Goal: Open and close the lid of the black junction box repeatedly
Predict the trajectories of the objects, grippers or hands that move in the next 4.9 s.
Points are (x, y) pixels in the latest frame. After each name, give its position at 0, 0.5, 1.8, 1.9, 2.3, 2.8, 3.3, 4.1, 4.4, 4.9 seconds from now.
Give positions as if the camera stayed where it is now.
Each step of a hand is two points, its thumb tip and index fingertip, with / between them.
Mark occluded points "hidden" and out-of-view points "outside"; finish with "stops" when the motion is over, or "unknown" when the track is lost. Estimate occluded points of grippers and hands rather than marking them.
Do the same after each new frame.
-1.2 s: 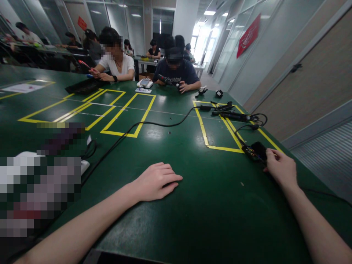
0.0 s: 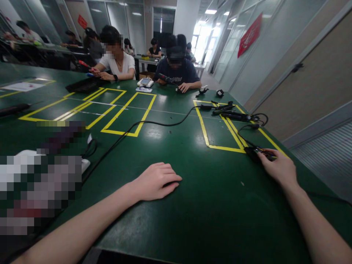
black junction box lid: hidden hidden (178, 168) (180, 169) (178, 159) stops
black junction box base: (252, 153) (229, 154) (176, 208) (176, 207) (178, 193) (178, 193) (178, 193) (178, 193) (179, 182) (178, 181)
green circuit board with black power cord: (264, 153) (239, 154) (177, 184) (178, 185) (177, 181) (177, 177) (178, 171) (178, 188) (178, 178) (177, 178)
left hand: (178, 184)/(182, 182) (179, 185)/(182, 184) (179, 207)/(183, 173) (180, 198)/(181, 170) (171, 178)/(169, 174) (170, 173)/(171, 170) (168, 169)/(167, 166) (169, 187)/(166, 187) (169, 177)/(167, 178) (167, 174)/(163, 178)
right hand: (258, 152)/(262, 151) (227, 158)/(229, 156) (178, 188)/(176, 177) (179, 193)/(176, 176) (182, 187)/(175, 177) (181, 179)/(178, 168) (189, 170)/(190, 173) (187, 185)/(188, 186) (188, 178)/(185, 177) (186, 185)/(187, 183)

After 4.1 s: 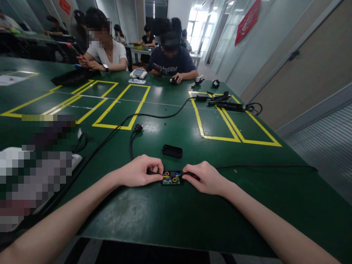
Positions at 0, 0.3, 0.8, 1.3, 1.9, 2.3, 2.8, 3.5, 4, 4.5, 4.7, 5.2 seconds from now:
black junction box lid: (172, 151) (172, 151) (172, 151) (172, 150) (172, 150) (170, 152) (172, 155) (169, 162) (172, 167) stops
black junction box base: (172, 181) (172, 171) (171, 171) (170, 165) (170, 166) (170, 166) (170, 170) (169, 168) (172, 172) stops
green circuit board with black power cord: (172, 178) (172, 168) (171, 168) (170, 162) (170, 163) (170, 163) (170, 167) hidden hidden hidden hidden hidden
left hand: (164, 178)/(160, 178) (163, 169)/(162, 169) (161, 165)/(158, 170) (162, 156)/(166, 151) (165, 171)/(169, 151) (162, 171)/(163, 158) (163, 173)/(166, 157) (164, 170)/(166, 161) (171, 173)/(168, 167) (171, 171)/(169, 164) (171, 172)/(170, 163) (171, 171)/(172, 161)
right hand: (182, 175)/(183, 176) (183, 168)/(180, 167) (180, 175)/(182, 173) (181, 164)/(180, 166) (181, 158)/(176, 149) (180, 157)/(176, 160) (180, 161)/(177, 156) (177, 171)/(176, 168) (175, 172)/(172, 167) (173, 173)/(169, 164) stops

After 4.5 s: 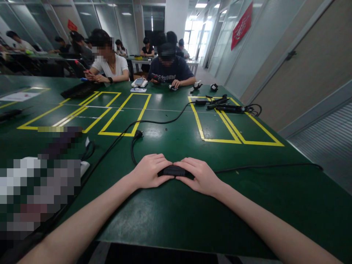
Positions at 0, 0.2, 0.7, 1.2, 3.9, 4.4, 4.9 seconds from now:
left hand: (174, 175)/(172, 168) (174, 176)/(173, 167) (174, 175)/(175, 165) (172, 173)/(176, 165) (170, 169)/(173, 167) stops

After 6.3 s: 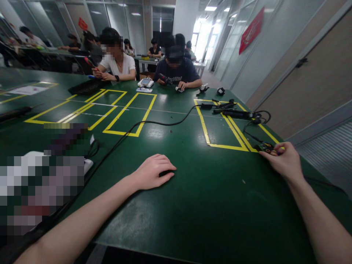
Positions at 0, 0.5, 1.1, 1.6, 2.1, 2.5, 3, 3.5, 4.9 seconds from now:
black junction box lid: hidden hidden hidden (171, 175) (179, 171) (179, 171) (179, 165) (179, 165) (175, 159)
black junction box base: (263, 151) (249, 151) (234, 150) (171, 192) (179, 196) stops
green circuit board with black power cord: (269, 149) (256, 149) (242, 149) (177, 184) (182, 180) (183, 178) (182, 178) (180, 177) (177, 172)
left hand: (174, 175)/(176, 173) (174, 174)/(176, 174) (174, 175)/(176, 174) (179, 197)/(180, 176) (176, 187)/(175, 178) (174, 188)/(174, 175) (176, 195)/(178, 168) (175, 199)/(179, 169) (168, 169)/(173, 165)

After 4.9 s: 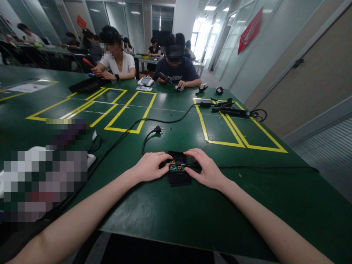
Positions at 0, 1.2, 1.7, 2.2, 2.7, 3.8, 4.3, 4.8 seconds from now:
black junction box base: (179, 179) (179, 179) (179, 179) (178, 170) (179, 172) (178, 171) stops
green circuit board with black power cord: (177, 167) (177, 162) (176, 175) (178, 168) (179, 169) (178, 169) (176, 164) (177, 167)
left hand: (168, 164)/(173, 161) (165, 161)/(166, 161) (162, 172)/(162, 173) (166, 167)/(167, 168) (169, 170)/(171, 170) (169, 166)/(164, 172) (166, 162)/(167, 151) (169, 164)/(173, 160)
right hand: (186, 167)/(182, 156) (189, 163)/(190, 164) (188, 172)/(188, 174) (190, 168)/(186, 168) (191, 168)/(187, 169) (186, 173)/(185, 172) (187, 161)/(183, 157) (188, 160)/(182, 160)

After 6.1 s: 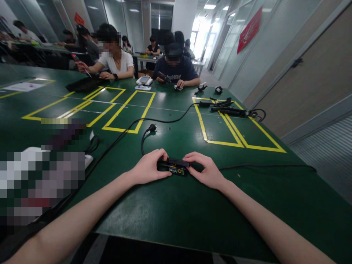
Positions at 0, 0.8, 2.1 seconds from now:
black junction box lid: (178, 162) (176, 170) (184, 175)
black junction box base: (177, 173) (176, 175) (183, 180)
left hand: (169, 174)/(165, 163) (170, 178)/(173, 168) (178, 179)/(182, 171)
right hand: (187, 166)/(183, 164) (182, 174)/(181, 172) (182, 183)/(182, 173)

